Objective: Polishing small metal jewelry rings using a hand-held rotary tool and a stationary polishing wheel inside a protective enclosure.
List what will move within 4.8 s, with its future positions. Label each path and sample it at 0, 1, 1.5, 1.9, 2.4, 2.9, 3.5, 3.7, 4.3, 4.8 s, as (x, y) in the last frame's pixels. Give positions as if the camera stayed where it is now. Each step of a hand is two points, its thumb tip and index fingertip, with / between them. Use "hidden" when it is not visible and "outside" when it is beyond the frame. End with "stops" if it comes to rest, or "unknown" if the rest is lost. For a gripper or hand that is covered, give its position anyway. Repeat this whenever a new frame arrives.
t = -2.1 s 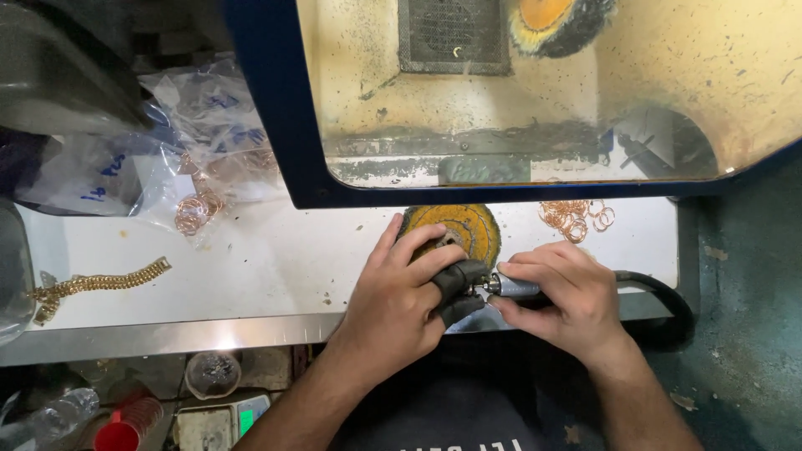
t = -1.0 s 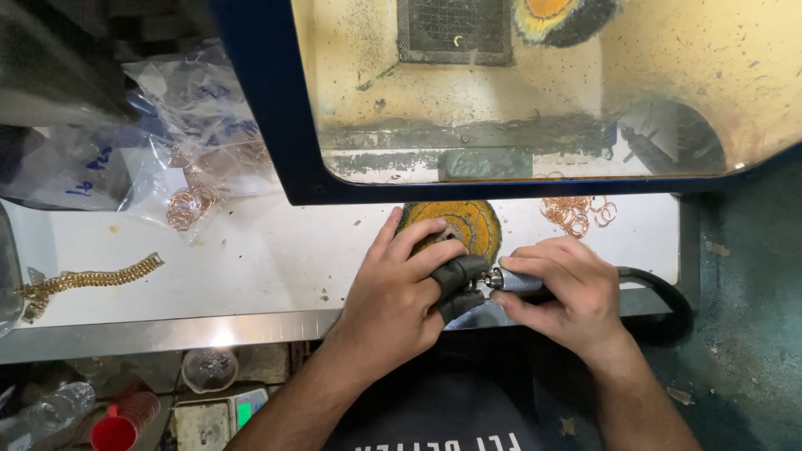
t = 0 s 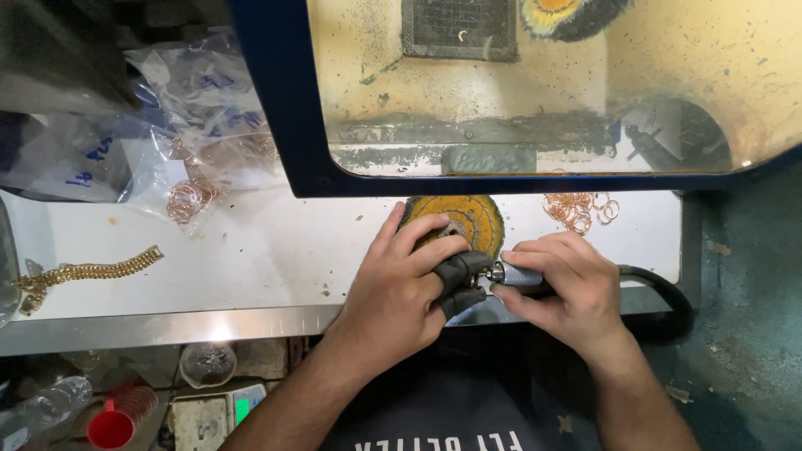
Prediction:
grey rotary tool handpiece: (518, 273) (518, 273) (518, 275) (516, 276) (516, 277) (516, 277) (604, 266) (599, 262) (593, 259) (593, 258)
left hand: (444, 292)/(462, 274) (448, 289)/(464, 275) (442, 291)/(466, 270) (443, 293)/(459, 277) (440, 289)/(465, 272) (432, 293)/(461, 273) (460, 292)/(468, 273) (466, 292)/(460, 274) (454, 289)/(458, 271) (455, 294)/(462, 266)
right hand: (494, 284)/(511, 258) (494, 285)/(509, 258) (496, 287)/(509, 259) (491, 289)/(508, 261) (491, 289)/(506, 262) (494, 288)/(507, 261) (580, 268)/(614, 249) (578, 261)/(606, 249) (573, 258)/(601, 247) (573, 258)/(599, 246)

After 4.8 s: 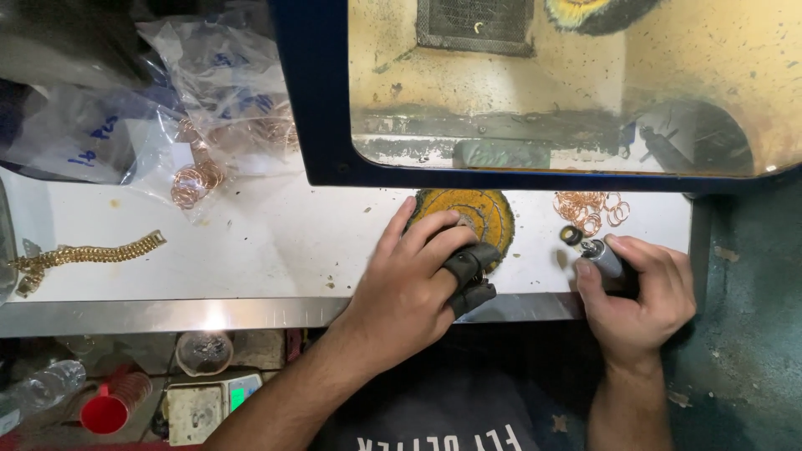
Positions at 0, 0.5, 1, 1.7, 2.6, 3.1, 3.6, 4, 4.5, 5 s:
grey rotary tool handpiece: (604, 258) (604, 258) (606, 261) (688, 256) (682, 245) (514, 252) (534, 230) (557, 257) (528, 249) (526, 240)
pair of thin rose-gold rings: (482, 276) (465, 267) (378, 206) (365, 208) stops
thin rose-gold ring: hidden hidden hidden hidden hidden (478, 261) (490, 270) (490, 276) hidden hidden
left hand: (463, 289)/(471, 261) (457, 289)/(439, 261) (357, 233)/(356, 212) (366, 287)/(345, 231) (369, 279)/(350, 232) (369, 272)/(355, 242) (465, 287)/(485, 258) (457, 283)/(459, 282) (450, 284)/(461, 280) (451, 279)/(463, 273)
right hand: (583, 257)/(610, 246) (585, 256)/(608, 245) (586, 257)/(611, 245) (642, 240)/(699, 228) (639, 238)/(665, 216) (483, 267)/(493, 224) (491, 258)/(527, 208) (499, 277)/(538, 237) (484, 272)/(513, 226) (474, 276)/(510, 220)

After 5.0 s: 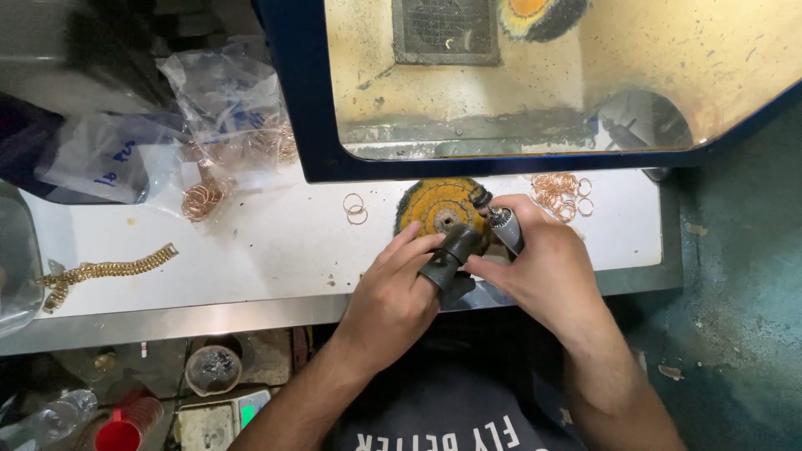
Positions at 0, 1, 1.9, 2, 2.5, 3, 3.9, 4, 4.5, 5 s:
grey rotary tool handpiece: (506, 229) (524, 236) (518, 237) (519, 236) (613, 229) (629, 219) (601, 245) (558, 256) (524, 275) (509, 259)
thin rose-gold ring: hidden hidden hidden hidden hidden (585, 208) (547, 237) (502, 251) (471, 262) (466, 262)
left hand: (439, 269)/(449, 262) (443, 278)/(453, 267) (446, 274)/(440, 270) (444, 275)/(450, 256) (457, 276)/(451, 254) (470, 280)/(453, 253) (472, 279)/(454, 254) (462, 275)/(450, 258) (441, 271)/(451, 253) (429, 275)/(444, 259)
right hand: (462, 266)/(490, 212) (476, 262)/(509, 223) (466, 275)/(503, 218) (466, 273)/(502, 220) (569, 222)/(596, 214) (586, 222)/(617, 199) (549, 243)/(571, 223) (511, 258)/(531, 231) (477, 280)/(498, 257) (469, 274)/(491, 249)

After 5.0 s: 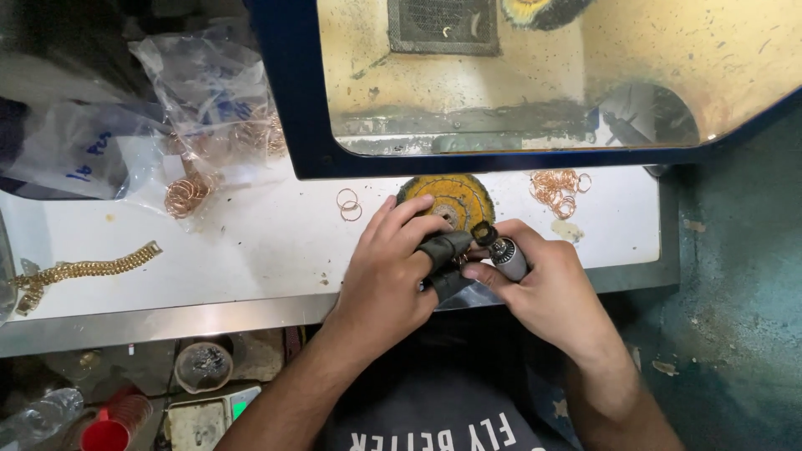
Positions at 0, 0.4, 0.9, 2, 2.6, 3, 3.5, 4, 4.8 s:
grey rotary tool handpiece: (508, 258) (513, 257) (515, 260) (517, 245) (548, 225) (538, 194) (545, 211) (521, 259) (516, 257)
left hand: (426, 275)/(442, 258) (441, 269)/(450, 248) (432, 275)/(450, 249) (437, 273)/(448, 250) (471, 273)/(457, 252) (478, 274)/(461, 252) (481, 271)/(463, 250) (469, 269)/(460, 255) (472, 271)/(465, 249)
right hand: (466, 274)/(489, 247) (471, 266)/(491, 242) (472, 266)/(490, 242) (466, 265)/(499, 227) (528, 227)/(563, 203) (523, 197)/(549, 181) (524, 222)/(559, 202) (495, 267)/(514, 243) (494, 264)/(505, 240)

